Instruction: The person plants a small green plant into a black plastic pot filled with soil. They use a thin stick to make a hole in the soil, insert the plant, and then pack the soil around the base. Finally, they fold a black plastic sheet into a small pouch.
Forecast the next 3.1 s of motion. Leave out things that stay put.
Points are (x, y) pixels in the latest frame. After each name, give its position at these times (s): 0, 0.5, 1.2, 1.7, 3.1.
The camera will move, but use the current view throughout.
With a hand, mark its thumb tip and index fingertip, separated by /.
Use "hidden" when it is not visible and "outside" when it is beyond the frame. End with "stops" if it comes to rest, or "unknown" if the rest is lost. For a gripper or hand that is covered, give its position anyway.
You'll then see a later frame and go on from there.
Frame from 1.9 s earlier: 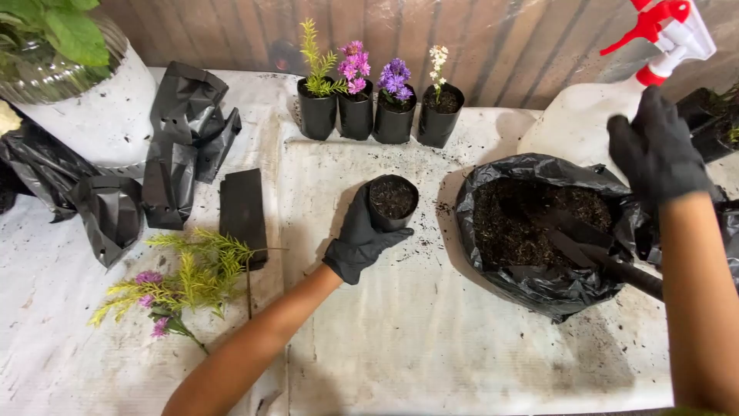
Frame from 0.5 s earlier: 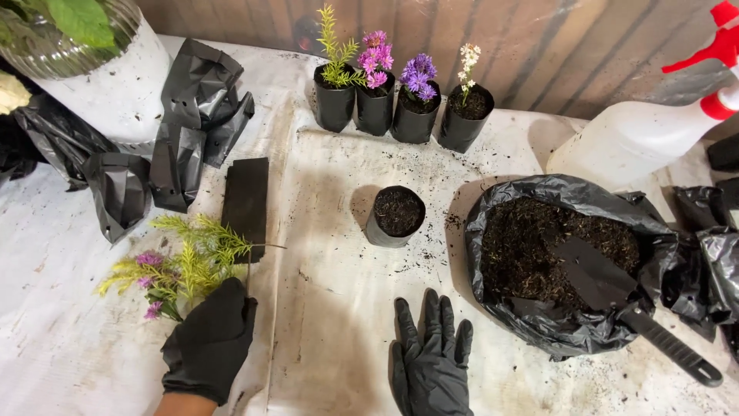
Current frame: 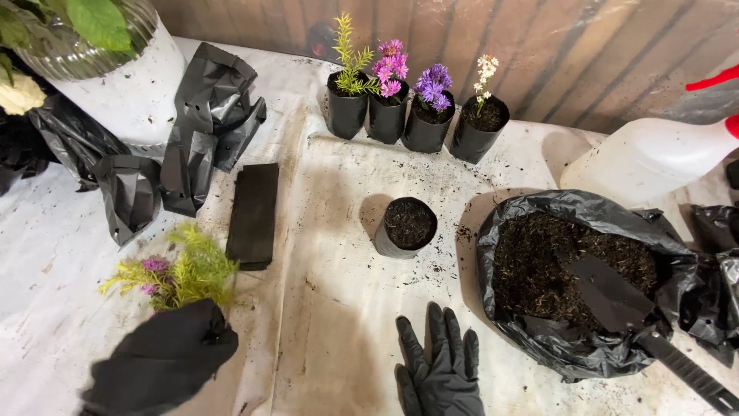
thin wooden stick: (264, 254) (277, 211) (404, 265) (446, 206) (418, 195)
left hand: (238, 324)/(223, 334) (288, 252)/(288, 257) (398, 277)/(387, 261) (414, 257)/(385, 197) unknown
right hand: (399, 367)/(403, 319) (405, 344)/(397, 299) (406, 273)/(406, 260) (429, 223)/(435, 202) (410, 215)/(404, 190)

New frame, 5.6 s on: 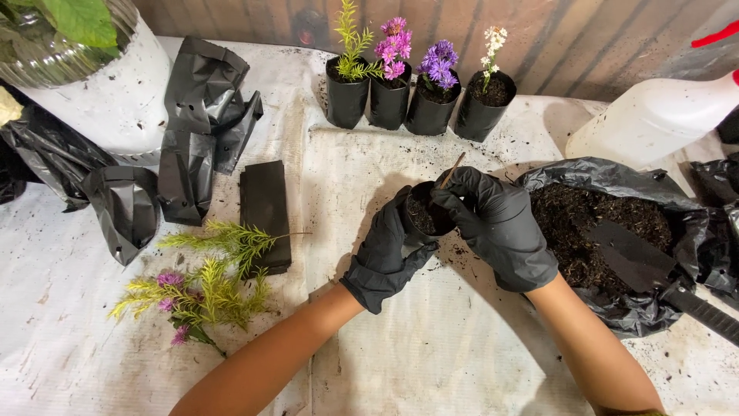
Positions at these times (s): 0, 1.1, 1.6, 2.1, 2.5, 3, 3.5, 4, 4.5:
thin wooden stick: (448, 177) (459, 277) (476, 272) stops
small black plastic pot of soil: hidden (435, 209) (465, 233) stops
branched green leafy stem: (234, 243) (234, 243) (234, 243) (220, 236) (384, 181) (436, 186) (442, 174) (434, 174) (470, 166)
small green plant cutting: hidden hidden hidden hidden hidden hidden (375, 137) (349, 148) (337, 165)
right hand: (436, 192)/(440, 187) (475, 304)/(470, 281) (502, 313)/(477, 286) (449, 342)/(445, 300) (426, 315)/(392, 286) (440, 232)/(429, 206) (463, 215)/(443, 194) (481, 209)/(462, 189) (479, 198)/(455, 186)

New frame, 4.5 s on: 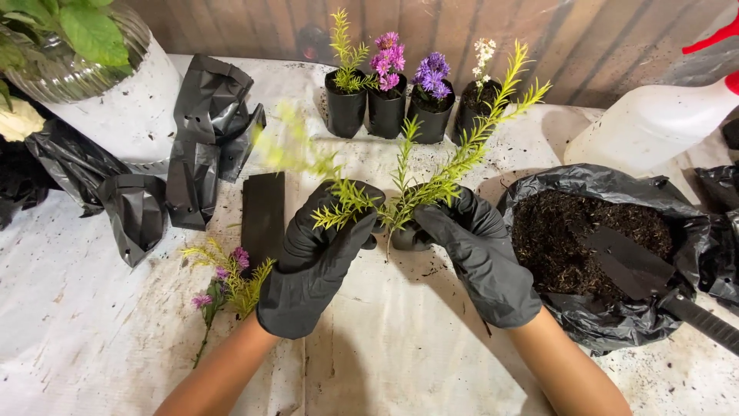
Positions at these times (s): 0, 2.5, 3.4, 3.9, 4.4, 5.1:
small black plastic pot of soil: (410, 235) (410, 235) (410, 235) (410, 235) (415, 217) (410, 211)
branched green leafy stem: (445, 173) hidden (250, 256) stops
small green plant cutting: (323, 173) (302, 122) (435, 177) (424, 180) (454, 171) (443, 171)
left hand: (321, 197)/(353, 182) (350, 208)/(343, 183) (401, 252)/(396, 211) (406, 247)/(391, 202) (429, 243)/(395, 193) (416, 247)/(394, 203)
right hand: (466, 205)/(443, 194) (319, 234)/(311, 231) (460, 214)/(436, 191) (437, 223)/(443, 188) (441, 218)/(453, 196) (443, 217)/(441, 199)

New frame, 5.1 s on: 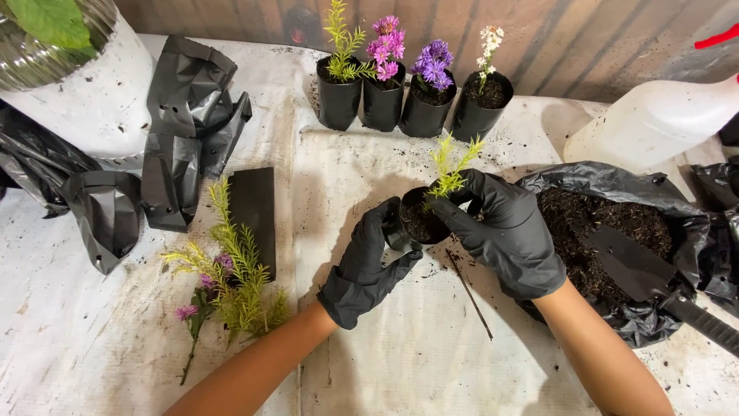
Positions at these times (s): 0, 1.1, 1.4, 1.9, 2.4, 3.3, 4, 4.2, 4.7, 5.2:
small green plant cutting: (449, 171) (456, 192) (456, 195) (458, 195) (459, 199) (455, 204) (460, 192) (443, 183) (464, 186) (451, 183)
right hand: (449, 221)/(446, 201) (448, 228)/(429, 187) (429, 209)/(426, 195) (428, 213)/(419, 196) (429, 234)/(421, 192) (426, 217)/(422, 195) (436, 222)/(421, 188) (438, 206)/(430, 191) (441, 211)/(442, 194) (422, 209)/(430, 196)

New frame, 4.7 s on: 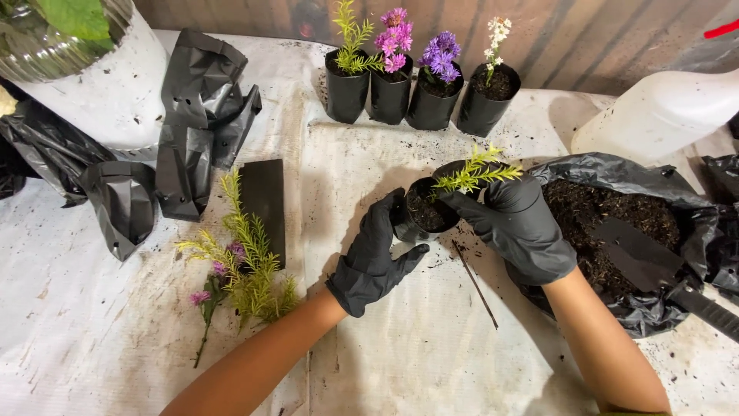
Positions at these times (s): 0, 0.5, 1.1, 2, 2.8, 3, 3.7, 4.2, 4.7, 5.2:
thin wooden stick: (475, 284) (475, 284) (475, 284) (475, 284) (516, 228) (535, 202) (459, 176) (434, 186) (446, 190) (457, 192)
small green plant cutting: (472, 174) (460, 170) (459, 191) (430, 157) (408, 162) (409, 161) (422, 169) (417, 163) (425, 171) (433, 182)
left hand: (426, 247)/(399, 193) (425, 243)/(402, 182) (425, 235)/(406, 179) (427, 195)/(420, 165) (408, 178)/(407, 159) (406, 188)/(404, 158) (434, 198)/(410, 156) (408, 205)/(401, 159) (422, 210)/(409, 165) (427, 214)/(421, 171)
right hand: (449, 199)/(450, 183) (431, 196)/(438, 183) (437, 200)/(435, 180) (476, 188)/(474, 163) (472, 286)/(486, 287) (554, 224)/(540, 206) (434, 199)/(433, 187) (435, 204)/(429, 188) (437, 209)/(431, 194) (440, 203)/(445, 183)

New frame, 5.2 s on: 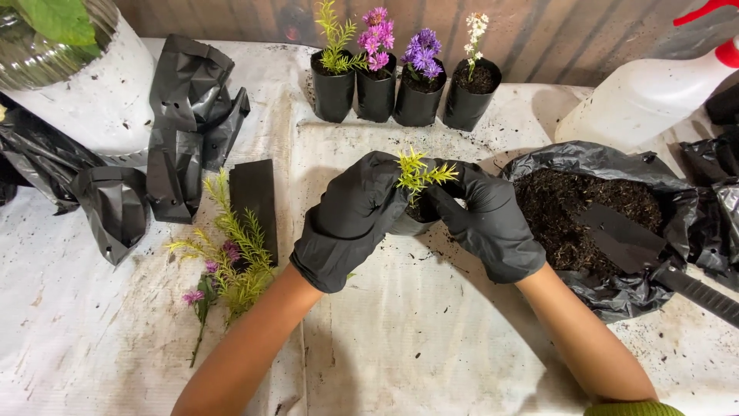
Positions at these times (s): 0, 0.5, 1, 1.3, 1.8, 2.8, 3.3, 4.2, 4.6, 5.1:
thin wooden stick: (439, 182) (450, 184) (450, 182) (450, 179) (488, 153) (453, 269) stops
small green plant cutting: (418, 174) (416, 171) (415, 171) (415, 173) (418, 175) (427, 180) (445, 176) (451, 169) (439, 176) (440, 168)
left hand: (413, 206)/(405, 164) (398, 192)/(397, 161) (396, 196)/(397, 163) (392, 195)/(393, 161) (398, 191)/(393, 161) (417, 212)/(413, 166) (424, 195)/(420, 151) (407, 186)/(422, 155) (406, 182)/(406, 147) (425, 233)/(416, 176)
right hand: (424, 193)/(428, 174) (428, 176)/(420, 160) (428, 175)/(435, 157) (435, 169)/(433, 158) (516, 147)/(510, 146) (417, 201)/(420, 183) (415, 201)/(431, 167) (430, 172)/(439, 161) (433, 177)/(452, 171) (415, 200)/(427, 173)

